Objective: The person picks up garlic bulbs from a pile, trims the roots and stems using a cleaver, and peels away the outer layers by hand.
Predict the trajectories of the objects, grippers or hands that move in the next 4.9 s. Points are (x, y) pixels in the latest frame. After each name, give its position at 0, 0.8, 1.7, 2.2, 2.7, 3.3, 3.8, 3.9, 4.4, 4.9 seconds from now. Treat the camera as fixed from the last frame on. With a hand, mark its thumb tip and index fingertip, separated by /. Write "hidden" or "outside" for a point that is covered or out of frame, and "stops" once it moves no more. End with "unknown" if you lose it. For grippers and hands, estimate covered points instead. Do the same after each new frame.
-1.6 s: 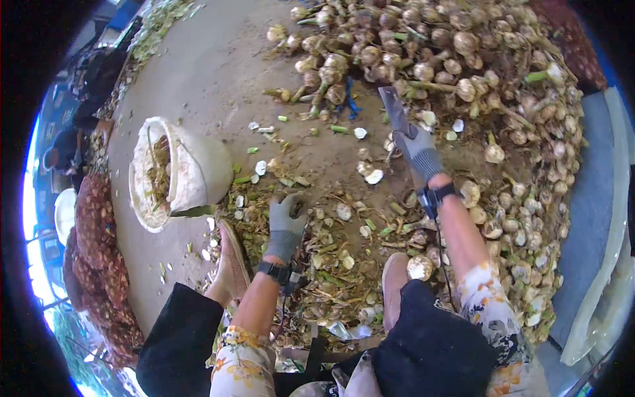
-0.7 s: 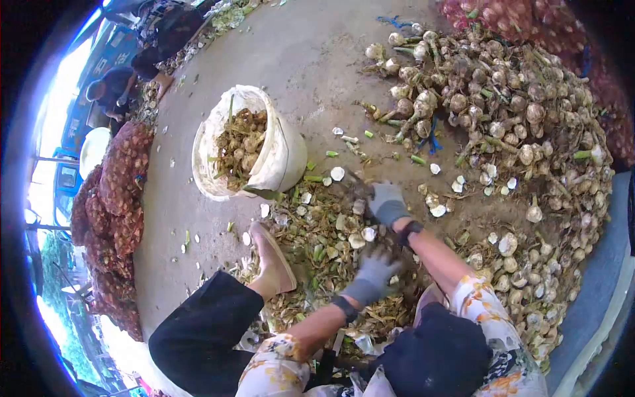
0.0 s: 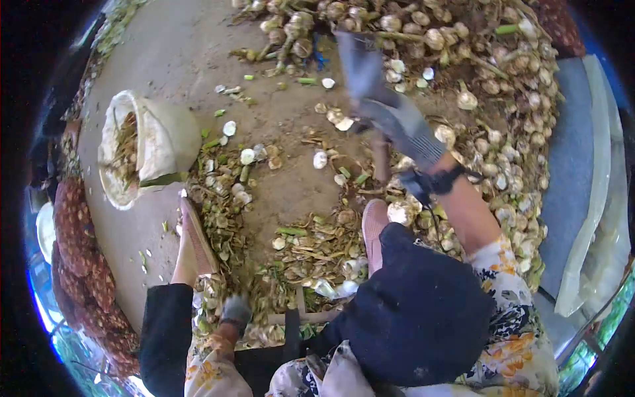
cleaver with wooden handle: (365, 81) (484, 168) (199, 11) (213, 18) stops
left hand: (248, 299)/(245, 283) (251, 276)/(248, 271) (214, 34)/(203, 37) (223, 38)/(210, 40) stops
right hand: (356, 105)/(351, 94) (475, 184)/(466, 186) outside outside outside outside outside outside outside outside

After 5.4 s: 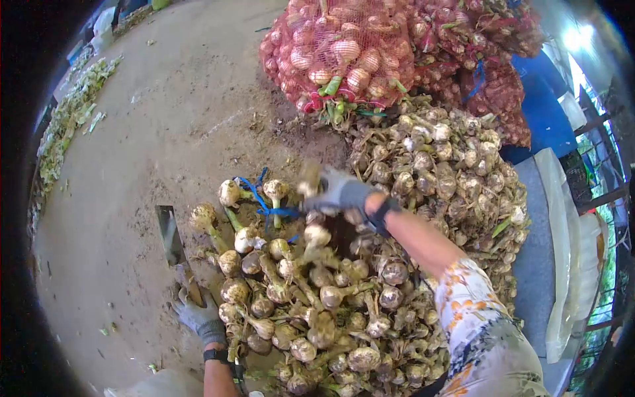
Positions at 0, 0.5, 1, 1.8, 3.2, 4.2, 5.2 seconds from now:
cleaver with wooden handle: (173, 245) (172, 245) (174, 244) outside outside outside outside
left hand: (203, 291)/(184, 289) (202, 290)/(184, 286) (203, 290)/(180, 288) outside/(319, 396) outside outside outside
right hand: (310, 190)/(310, 167) (308, 133)/(300, 124) (263, 201)/(267, 171) (457, 376)/(453, 357) outside outside outside

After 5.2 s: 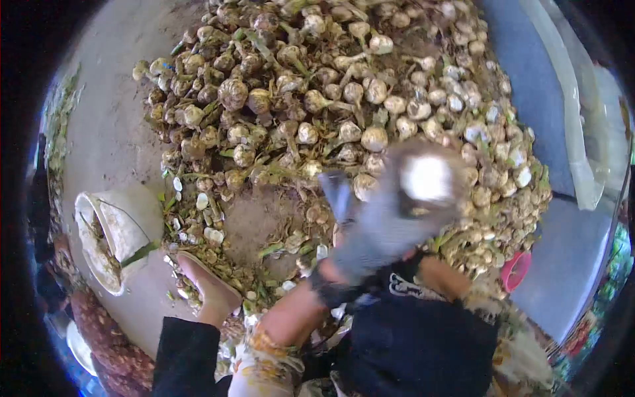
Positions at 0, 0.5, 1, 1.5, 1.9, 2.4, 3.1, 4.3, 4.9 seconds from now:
cleaver with wooden handle: (338, 198) (386, 181) (315, 209) (342, 186) (358, 173) (425, 196) (410, 221) (407, 152) (311, 192)
garlic bulb: (312, 170) (302, 161) (306, 183) (310, 223) (325, 179) (504, 201) hidden hidden hidden
garlic bulb: hidden hidden (397, 125) (397, 125) (397, 125) (403, 104) (486, 164) hidden hidden
garlic bulb: (349, 132) (349, 132) (349, 132) (349, 132) (349, 132) (349, 132) (349, 132) (323, 101) (308, 170)
left hand: (428, 200)/(402, 150) (317, 188)/(310, 151) (312, 211)/(294, 165) (321, 231)/(303, 191) (356, 198)/(332, 160) (400, 132)/(392, 100) (441, 153)/(433, 119) (329, 118)/(308, 96) (327, 192)/(303, 159)
right hand: (355, 210)/(351, 196) (386, 206)/(388, 199) (351, 216)/(349, 188) (361, 209)/(360, 185) (370, 207)/(369, 192) (419, 218)/(417, 212) (404, 206)/(401, 203) (407, 183)/(410, 168) (352, 200)/(345, 176)

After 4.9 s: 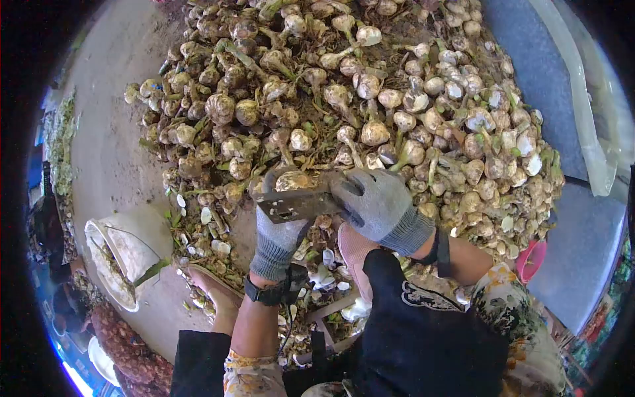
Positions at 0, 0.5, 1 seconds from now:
cleaver with wooden handle: (301, 205) (347, 197) hidden
garlic bulb: (295, 184) (327, 216) (393, 178)
left hand: (316, 205)/(290, 172) (344, 238)/(337, 211) (415, 200)/(383, 151)
right hand: (345, 209)/(334, 185) (374, 212)/(376, 196) (379, 215)/(380, 200)

